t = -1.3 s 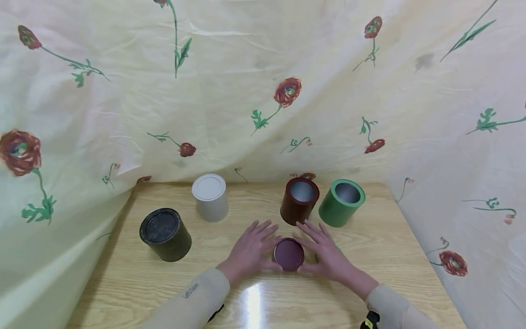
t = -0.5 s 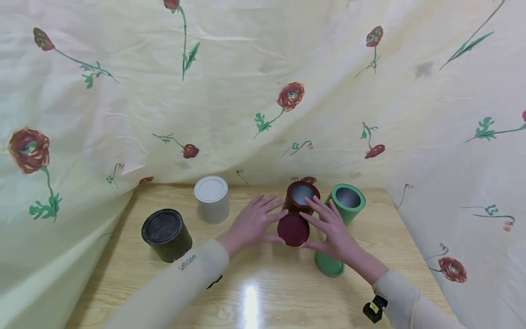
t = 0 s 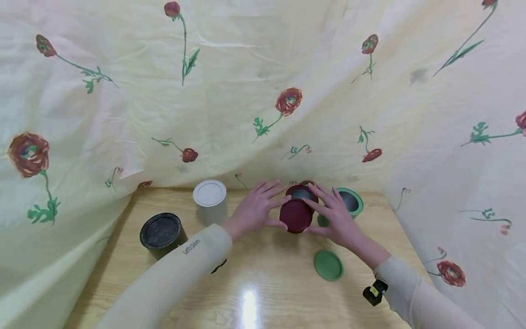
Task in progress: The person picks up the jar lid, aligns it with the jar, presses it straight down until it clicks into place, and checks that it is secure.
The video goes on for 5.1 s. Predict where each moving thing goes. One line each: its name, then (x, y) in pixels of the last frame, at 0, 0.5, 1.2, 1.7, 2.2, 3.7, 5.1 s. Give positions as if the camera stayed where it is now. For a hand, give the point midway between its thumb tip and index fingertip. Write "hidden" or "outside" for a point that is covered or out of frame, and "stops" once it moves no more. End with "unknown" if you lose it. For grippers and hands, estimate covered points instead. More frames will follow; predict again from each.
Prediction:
dark red round lid: (296, 215) (301, 202) (303, 193) (303, 194) (303, 196) stops
left hand: (297, 213) (302, 201) (305, 192) (306, 192) (305, 195) (305, 197) unknown
right hand: (313, 216) (317, 204) (321, 194) (320, 194) (321, 197) (320, 199) (315, 198)

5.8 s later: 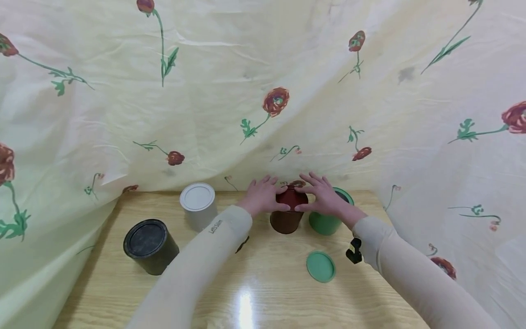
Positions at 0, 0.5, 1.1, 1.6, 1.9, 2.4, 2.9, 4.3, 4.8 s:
left hand: (297, 197) (297, 197) (291, 200) (288, 213) (287, 224) (290, 242) (302, 255) (317, 264) (320, 266)
right hand: (305, 199) (306, 199) (313, 203) (316, 220) (318, 233) (325, 251) (332, 261) (338, 266) (336, 268)

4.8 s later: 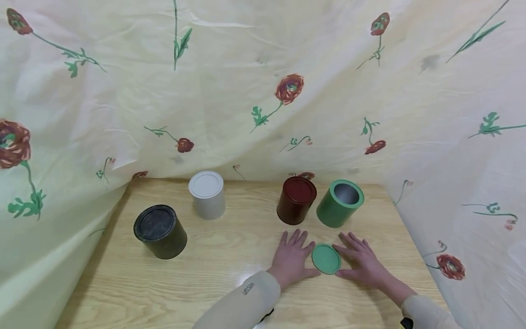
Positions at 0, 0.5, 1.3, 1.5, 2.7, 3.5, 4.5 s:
green round lid: (326, 259) (324, 261) (322, 259) (322, 255) (323, 229) (335, 208) (348, 194)
left hand: (326, 258) (327, 259) (325, 258) (324, 254) (325, 227) (336, 206) (349, 192)
right hand: (343, 260) (341, 262) (337, 260) (338, 256) (342, 230) (354, 210) (368, 196)

